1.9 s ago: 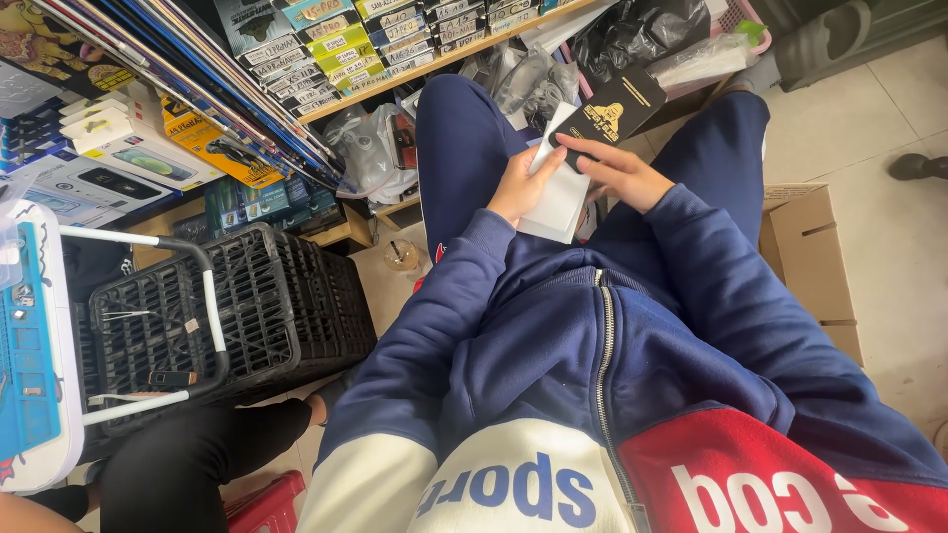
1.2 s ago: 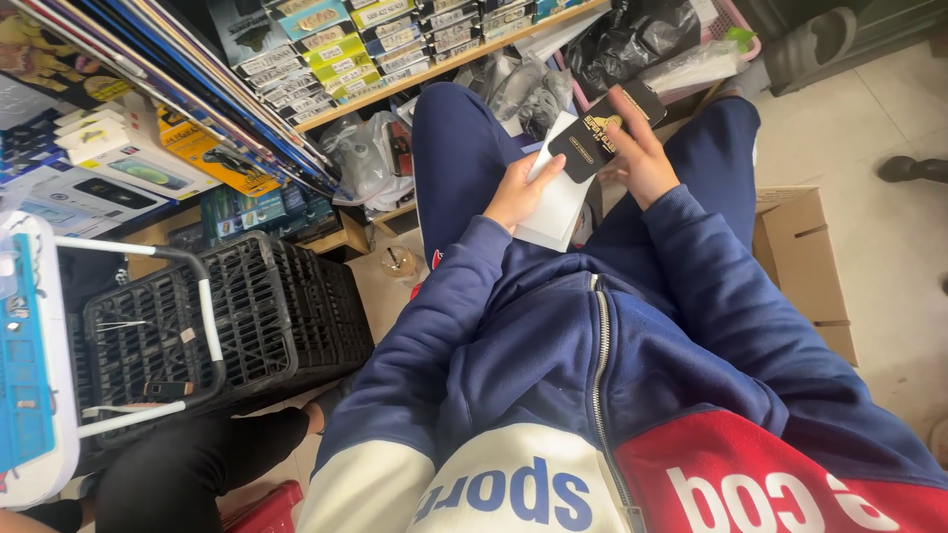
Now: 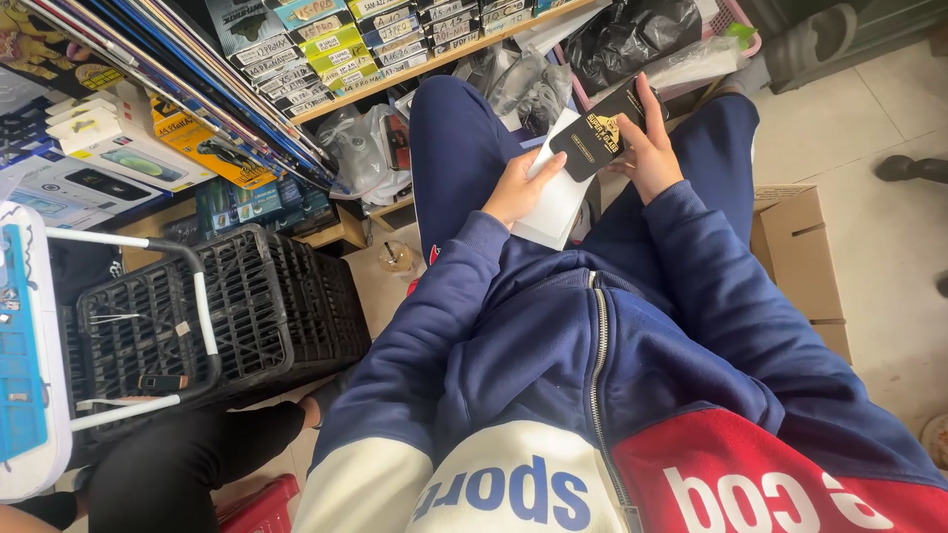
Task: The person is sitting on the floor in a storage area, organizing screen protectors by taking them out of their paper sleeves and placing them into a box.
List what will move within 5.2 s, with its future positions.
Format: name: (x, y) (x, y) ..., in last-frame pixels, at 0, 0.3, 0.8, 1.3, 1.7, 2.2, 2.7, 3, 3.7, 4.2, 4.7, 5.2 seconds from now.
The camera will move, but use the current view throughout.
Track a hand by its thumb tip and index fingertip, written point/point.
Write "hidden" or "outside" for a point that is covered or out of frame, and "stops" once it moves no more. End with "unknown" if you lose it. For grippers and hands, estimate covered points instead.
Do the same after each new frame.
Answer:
black screen protector with gold logo: (607, 129) (603, 123) (602, 121) (597, 117) (594, 116) (586, 105) (577, 101) (599, 120) stops
white paper sleeve: (555, 188) (553, 186) (553, 187) (551, 181) (551, 180) (547, 173) (543, 172) (553, 182) stops
left hand: (563, 156)/(573, 157) (559, 152)/(568, 152) (568, 146)/(565, 167) (555, 149)/(560, 159) (553, 147)/(558, 160) (552, 137)/(551, 163) (541, 140)/(544, 157) (556, 150)/(564, 153) stops
right hand: (621, 118)/(640, 75) (570, 163)/(549, 138) (568, 165)/(554, 139) (583, 149)/(567, 123) (617, 118)/(636, 73) (598, 131)/(580, 127) (572, 170)/(548, 162) (625, 112)/(643, 73) (625, 114)/(654, 71) (619, 117)/(628, 78) (604, 127)/(598, 95) (595, 138)/(580, 114)

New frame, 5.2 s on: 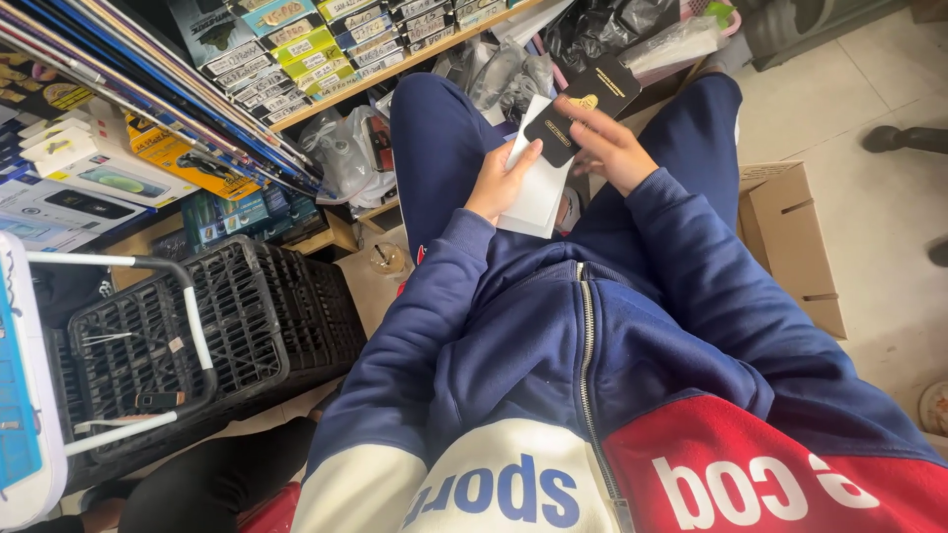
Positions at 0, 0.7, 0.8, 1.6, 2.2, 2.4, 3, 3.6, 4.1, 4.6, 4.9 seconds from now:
black screen protector with gold logo: (582, 111) (580, 110) (574, 106) (556, 93) (578, 108) (579, 114) (584, 115) (585, 117) (579, 112) stops
left hand: (540, 143)/(549, 143) (550, 133)/(546, 160) (538, 135)/(537, 161) (526, 127)/(530, 151) (535, 142)/(538, 155) (537, 144)/(547, 145) (542, 145)/(552, 148) (541, 148)/(550, 150) (544, 142)/(540, 166) (533, 141)/(532, 159) (535, 142)/(544, 151)
right hand: (574, 128)/(557, 105) (610, 97)/(627, 58) (592, 112)/(603, 71) (558, 152)/(538, 149) (554, 162)/(531, 129) (582, 115)/(578, 83) (577, 124)/(568, 87) (568, 134)/(552, 111) (555, 147)/(540, 132) (557, 151)/(535, 132) (597, 106)/(619, 60)

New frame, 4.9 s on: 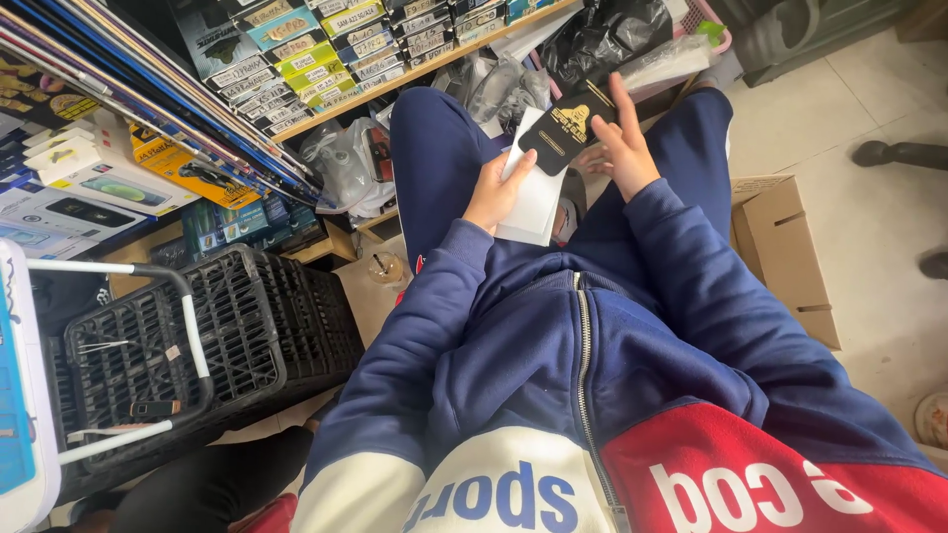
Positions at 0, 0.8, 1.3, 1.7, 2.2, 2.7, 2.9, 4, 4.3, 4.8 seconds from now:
right hand: (593, 119)/(614, 75) (575, 136)/(565, 109) (595, 119)/(596, 83) (551, 171)/(528, 147) (564, 150)/(558, 107) (593, 122)/(618, 76) (557, 161)/(544, 129) (597, 116)/(606, 81) (555, 158)/(547, 121) (593, 124)/(611, 78)

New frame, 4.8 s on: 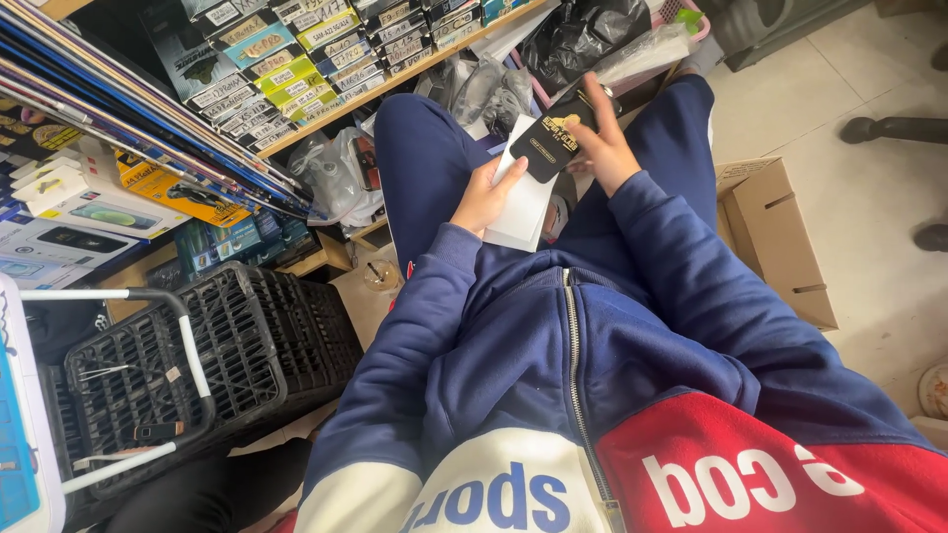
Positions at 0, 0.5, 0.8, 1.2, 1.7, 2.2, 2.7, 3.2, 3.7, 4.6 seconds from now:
black screen protector with gold logo: (564, 132) (561, 129) (553, 121) (551, 118) (535, 108) (552, 122) (559, 128) (557, 123) (557, 129) (567, 119)
white paper sleeve: (523, 191) (521, 189) (516, 184) (516, 183) (508, 177) (517, 186) (520, 189) (520, 186) (521, 187) (532, 190)
left hand: (525, 161)/(534, 163) (522, 159)/(532, 160) (520, 153)/(519, 175) (520, 146)/(522, 170) (508, 140)/(512, 166) (516, 156)/(525, 158) (521, 159)/(530, 160) (527, 149)/(526, 171) (511, 152)/(520, 172) (529, 160)/(539, 160)
right hand: (571, 122)/(587, 75) (582, 114)/(594, 74) (536, 168)/(522, 144) (573, 117)/(582, 74) (553, 136)/(538, 121) (535, 168)/(512, 148) (546, 147)/(538, 110) (591, 110)/(605, 85) (574, 122)/(570, 126) (588, 115)/(585, 121)

